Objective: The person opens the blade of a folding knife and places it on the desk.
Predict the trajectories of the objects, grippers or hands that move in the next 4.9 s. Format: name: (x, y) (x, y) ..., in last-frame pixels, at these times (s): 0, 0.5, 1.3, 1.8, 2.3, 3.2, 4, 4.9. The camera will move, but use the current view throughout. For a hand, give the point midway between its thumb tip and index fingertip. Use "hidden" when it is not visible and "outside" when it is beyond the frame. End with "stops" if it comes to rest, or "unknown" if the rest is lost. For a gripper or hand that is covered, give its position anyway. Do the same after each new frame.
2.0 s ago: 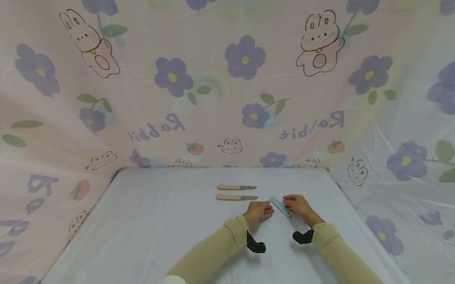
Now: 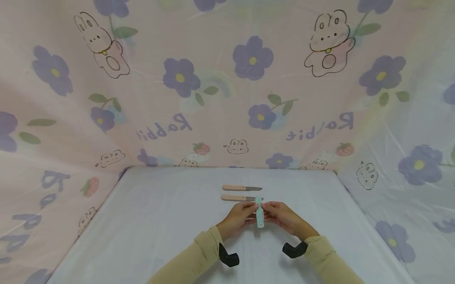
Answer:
mint green folding knife: (259, 213) (248, 216) (247, 222) (246, 227) (246, 230) (245, 225) (245, 226) (242, 218)
left hand: (261, 207) (250, 211) (248, 217) (248, 221) (249, 225) (243, 219) (241, 217) (234, 212)
right hand: (263, 209) (253, 216) (252, 221) (251, 222) (251, 226) (254, 218) (257, 216) (262, 215)

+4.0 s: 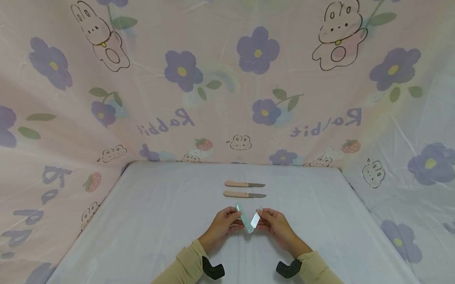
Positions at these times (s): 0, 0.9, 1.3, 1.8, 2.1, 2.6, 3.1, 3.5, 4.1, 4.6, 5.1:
mint green folding knife: (247, 223) (245, 216) (246, 212) stops
left hand: (244, 215) (236, 209) (234, 207) (233, 207) (234, 207) (234, 208) (234, 208) (235, 210) stops

